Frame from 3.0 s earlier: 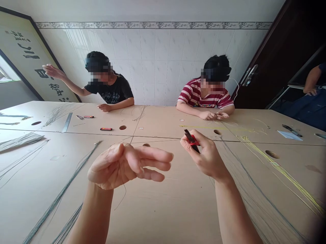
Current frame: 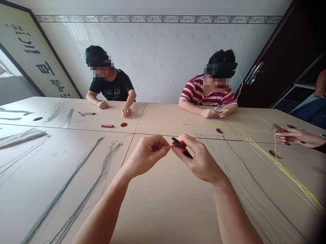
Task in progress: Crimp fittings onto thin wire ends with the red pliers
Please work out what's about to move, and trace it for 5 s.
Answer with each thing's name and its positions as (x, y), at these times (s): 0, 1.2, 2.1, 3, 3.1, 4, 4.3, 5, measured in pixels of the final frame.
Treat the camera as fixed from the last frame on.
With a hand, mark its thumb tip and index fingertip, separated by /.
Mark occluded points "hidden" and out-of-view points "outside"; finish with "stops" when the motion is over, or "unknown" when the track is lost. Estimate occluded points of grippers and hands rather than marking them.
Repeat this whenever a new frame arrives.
thin grey wire: (169, 146) (167, 149) (171, 147) (162, 141) (162, 141) (164, 143) stops
left hand: (170, 147)/(167, 153) (167, 150)/(165, 155) (170, 148)/(169, 153) (161, 143)/(160, 147) (161, 143)/(160, 147) (161, 144)/(160, 150) stops
right hand: (175, 148)/(179, 153) (174, 147)/(177, 151) (174, 146)/(180, 151) (177, 148)/(178, 151) (179, 150)/(179, 152) (179, 154)/(184, 158) (181, 154)/(187, 159) (182, 154)/(184, 158)

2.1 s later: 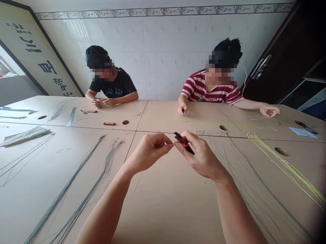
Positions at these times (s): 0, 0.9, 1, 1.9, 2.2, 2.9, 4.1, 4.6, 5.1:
thin grey wire: (172, 144) (163, 138) (163, 138) (165, 140) stops
left hand: (172, 145)/(171, 151) (162, 140)/(161, 144) (162, 140)/(161, 144) (162, 142)/(161, 147) (162, 142)/(162, 148) (162, 143)/(163, 149) (161, 142)/(162, 148) (163, 142)/(164, 148) (164, 143)/(165, 146)
right hand: (176, 144)/(182, 148) (178, 145)/(180, 149) (180, 148)/(181, 150) (181, 152)/(186, 155) (182, 152)/(188, 156) (184, 151)/(185, 156) (185, 151)/(187, 156) stops

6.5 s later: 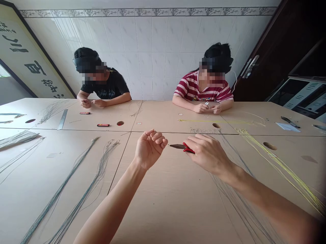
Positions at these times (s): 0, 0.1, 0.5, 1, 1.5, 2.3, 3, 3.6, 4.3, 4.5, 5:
red and black pliers: (184, 147) (185, 147) (188, 151) (192, 154) (191, 153) (188, 152) (186, 151) (201, 145) (170, 155) stops
thin grey wire: (166, 144) (166, 145) (170, 151) (172, 155) (171, 155) (168, 153) (167, 152) (142, 147) (157, 152) stops
left hand: (154, 131)/(147, 139) (155, 131)/(147, 141) (165, 137)/(152, 144) (169, 142)/(155, 146) (168, 142)/(154, 146) (166, 140)/(153, 145) (165, 140)/(153, 144) (139, 136)/(129, 143) (151, 132)/(143, 141) stops
right hand: (188, 145)/(189, 150) (189, 145)/(190, 150) (197, 145)/(196, 152) (202, 145)/(200, 153) (198, 145)/(197, 152) (196, 145)/(194, 151) (192, 145)/(191, 150) (202, 145)/(202, 148) (160, 152)/(160, 156) (159, 153)/(160, 154) (159, 154)/(161, 156)

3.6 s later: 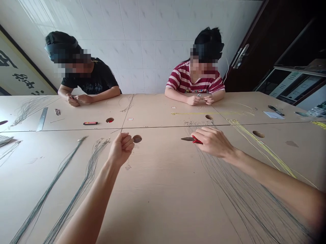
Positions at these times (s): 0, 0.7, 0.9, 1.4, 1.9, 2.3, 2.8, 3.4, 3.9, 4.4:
red and black pliers: (194, 140) (162, 152) (162, 152) (161, 151) (168, 148) (165, 142) (166, 145) (169, 143) (169, 143) (167, 146)
thin grey wire: (132, 146) (148, 151) (149, 149) (148, 150) (154, 145) (149, 141) (153, 147) stops
left hand: (128, 135)/(118, 142) (141, 129)/(132, 139) (140, 129)/(131, 140) (139, 130)/(131, 142) (145, 128)/(141, 140) (143, 136)/(146, 132) (152, 147)/(154, 151) (152, 144)/(152, 149) (154, 145)/(154, 150) (154, 144)/(153, 151)
right hand: (195, 139)/(194, 142) (151, 151)/(151, 154) (150, 152)/(151, 152) (149, 153)/(153, 155) (157, 147)/(160, 153) (154, 143)/(158, 149) (155, 147)/(158, 154) (157, 145)/(159, 150) (157, 146)/(158, 149) (159, 146)/(162, 151)

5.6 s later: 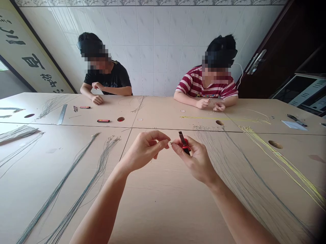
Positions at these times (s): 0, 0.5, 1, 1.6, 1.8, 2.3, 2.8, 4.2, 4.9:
red and black pliers: (184, 144) (185, 144) (182, 146) (181, 147) (181, 147) (181, 147) (181, 147) (181, 148) (182, 154)
thin grey wire: (169, 142) (166, 138) (166, 137) (167, 137) (167, 137) (167, 137) (167, 138) (160, 135) (162, 153)
left hand: (167, 142)/(170, 145) (166, 138)/(164, 144) (166, 137)/(164, 143) (166, 137)/(165, 143) (166, 138)/(165, 144) (165, 139)/(165, 144) (163, 141)/(166, 143) (142, 120)/(143, 127) (158, 131)/(146, 139)
right hand: (172, 145)/(174, 149) (177, 145)/(182, 151) (181, 149)/(188, 154) (181, 150)/(188, 155) (181, 150)/(188, 155) (181, 150)/(188, 155) (183, 150)/(189, 155) (182, 151)/(186, 156) (185, 154)/(186, 158)

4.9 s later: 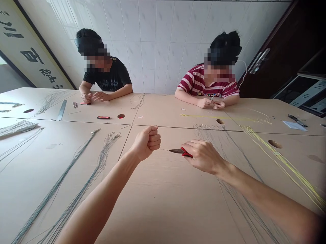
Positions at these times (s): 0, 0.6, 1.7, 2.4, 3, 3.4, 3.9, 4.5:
red and black pliers: (182, 152) (181, 154) (168, 152) (168, 150) (193, 142) (209, 138) (208, 138) (197, 138)
thin grey wire: (162, 150) (161, 150) (154, 150) (154, 148) (165, 136) (168, 133) (146, 126) (158, 160)
left hand: (158, 128)/(146, 136) (151, 129)/(141, 135) (146, 121)/(137, 132) (146, 119)/(140, 130) (148, 129)/(152, 132) (138, 125)/(143, 124) (86, 108)/(93, 108) (158, 149)/(149, 161)
right hand: (185, 151)/(186, 155) (187, 153)/(187, 157) (160, 155)/(155, 153) (158, 151)/(161, 155) (183, 144)/(185, 145) (200, 135)/(205, 140) (199, 133)/(206, 138) (187, 133)/(195, 138)

